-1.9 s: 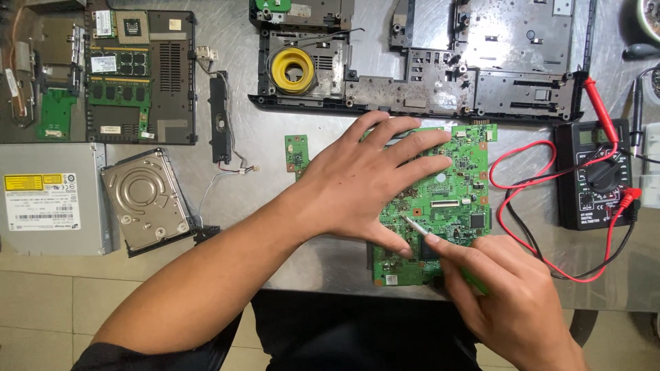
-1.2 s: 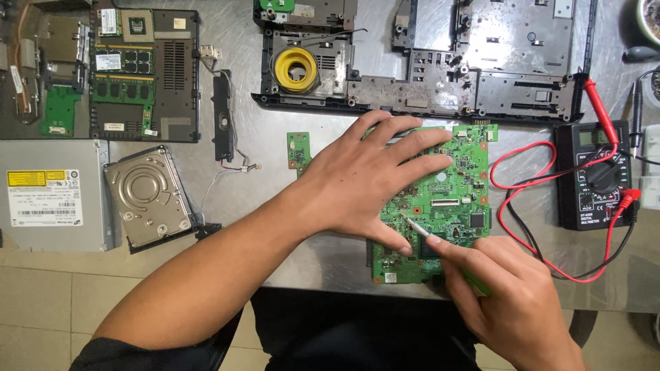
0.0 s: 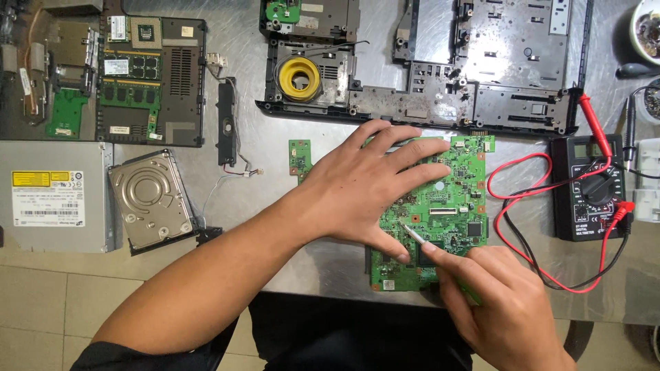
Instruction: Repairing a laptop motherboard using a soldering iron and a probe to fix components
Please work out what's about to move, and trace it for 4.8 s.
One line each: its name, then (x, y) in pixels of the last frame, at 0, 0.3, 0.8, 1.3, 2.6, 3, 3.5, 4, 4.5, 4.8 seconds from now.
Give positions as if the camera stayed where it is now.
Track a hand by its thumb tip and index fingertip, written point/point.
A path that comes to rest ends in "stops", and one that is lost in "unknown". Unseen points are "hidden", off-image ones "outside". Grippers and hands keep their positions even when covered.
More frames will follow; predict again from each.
green-handled screwdriver: (445, 263) (445, 263) (443, 263) (445, 264) (473, 258) (511, 264) (475, 199) (471, 207) stops
right hand: (441, 271)/(426, 247) (441, 272)/(426, 247) (440, 270)/(425, 247) (441, 271)/(428, 248) (468, 273)/(479, 251) (509, 277)/(508, 262) (444, 197)/(487, 189) (441, 203)/(485, 194) (445, 206)/(485, 198) (446, 206)/(486, 199)

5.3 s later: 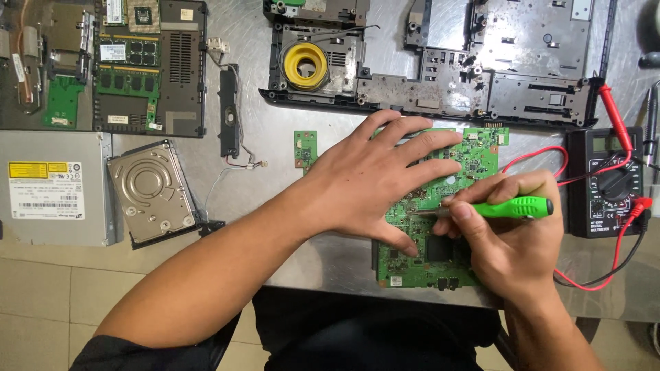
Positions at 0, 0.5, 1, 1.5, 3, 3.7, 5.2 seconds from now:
green-handled screwdriver: (487, 209) (491, 213) (499, 213) (491, 213) (528, 245) (439, 254) (439, 250)
left hand: (411, 255)/(455, 166) (409, 254)/(454, 167) (410, 255)/(454, 167) (410, 257)/(458, 163) (403, 246)/(445, 162) (399, 240)/(437, 150) (397, 240)/(436, 149)
right hand: (458, 204)/(503, 199) (459, 210)/(503, 206) (469, 204)/(517, 203) (466, 205)/(512, 204) (505, 239)/(528, 243) (422, 270)/(434, 267) (426, 259)/(422, 266)

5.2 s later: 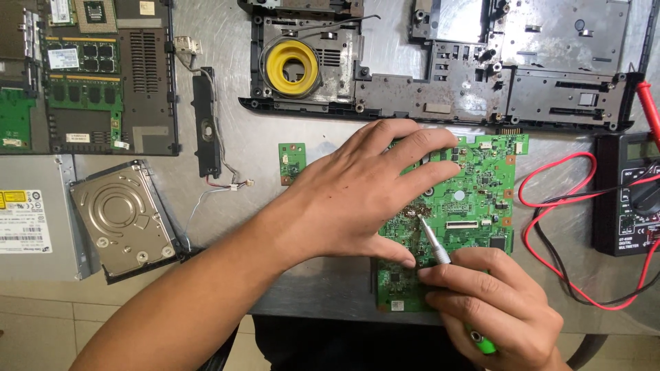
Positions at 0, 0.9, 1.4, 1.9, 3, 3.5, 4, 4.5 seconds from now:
green-handled screwdriver: (454, 283) (453, 282) (454, 282) (458, 281) (458, 284) (529, 205) (514, 201) (517, 213)
right hand: (439, 295)/(434, 300) (440, 298)/(434, 296) (437, 294)/(436, 295) (443, 285)/(434, 294) (443, 292)/(439, 298) (515, 197)/(564, 183) (499, 198)/(549, 185) (500, 205)/(555, 198)

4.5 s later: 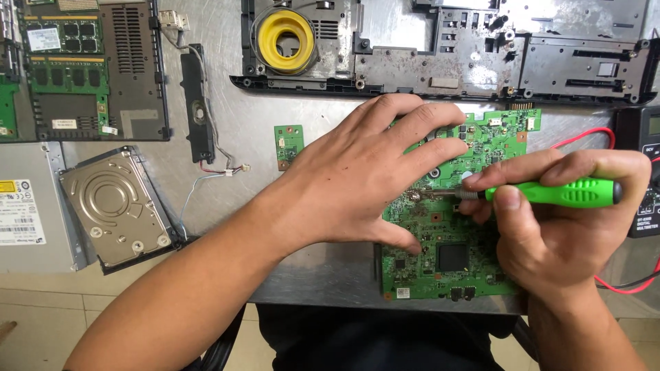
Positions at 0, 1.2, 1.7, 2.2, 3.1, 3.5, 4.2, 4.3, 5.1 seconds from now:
green-handled screwdriver: (526, 194) (524, 199) (527, 200) (525, 204) (525, 213) (523, 211) (617, 228) (617, 245) (636, 152)
green laptop motherboard: (429, 201) (430, 200) (430, 201) (430, 202) (431, 201) (430, 202) (432, 204) (429, 207) (491, 255)
left hand: (412, 254)/(459, 148) (411, 253)/(458, 147) (412, 254)/(459, 147) (410, 254)/(459, 148) (409, 255)/(460, 148) (410, 255)/(461, 148) (408, 257)/(473, 149) (406, 260)/(480, 153) (447, 210)/(473, 77)
right hand: (507, 186)/(568, 176) (503, 192)/(569, 186) (505, 192)/(571, 188) (502, 195)/(569, 193) (498, 206)/(570, 206) (499, 205)/(570, 206) (625, 221)/outside (614, 244)/(648, 226) (575, 187)/(597, 134)

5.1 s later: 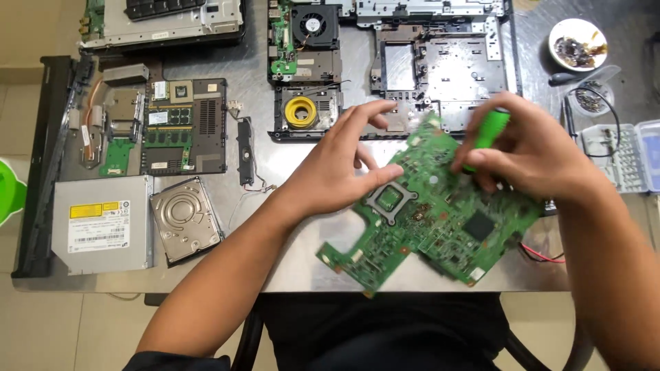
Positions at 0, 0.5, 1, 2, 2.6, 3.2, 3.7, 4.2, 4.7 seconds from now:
green-handled screwdriver: (487, 136) (399, 120) (481, 209) (465, 194) (426, 145) (425, 148) (427, 148) (432, 161) (434, 160)
green laptop motherboard: (433, 206) (402, 189) (401, 195) (401, 197) (401, 198) stops
left hand: (399, 175)/(396, 106) (365, 168)/(359, 102) (373, 178)/(353, 123) (386, 244)/(401, 162) (388, 246)/(396, 155) (388, 247)/(396, 159) (388, 247)/(396, 156) (387, 247)/(402, 156) (387, 246)/(402, 157)
right hand: (466, 159)/(470, 132) (385, 132)/(384, 112) (473, 214)/(493, 202) (456, 199)/(482, 181) (420, 153)/(437, 126) (417, 154)/(435, 129) (420, 156)/(436, 132) (425, 170)/(447, 145) (424, 169)/(446, 144)

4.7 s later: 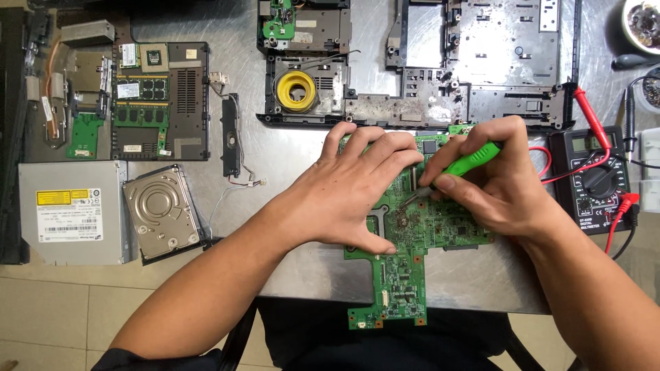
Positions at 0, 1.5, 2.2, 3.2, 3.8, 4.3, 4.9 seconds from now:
green-handled screwdriver: (456, 172) (458, 181) outside outside outside outside hidden
green and black soldering iron: hidden hidden hidden hidden outside (638, 98) (524, 161)
left hand: (389, 257)/(416, 159) (387, 257)/(416, 159) (403, 245)/(422, 162) (395, 193)/(423, 169) (391, 190)/(423, 168) (382, 175)/(408, 139) (382, 168)/(405, 143)
right hand: (442, 180)/(474, 155) (446, 188)/(485, 167) outside outside unknown

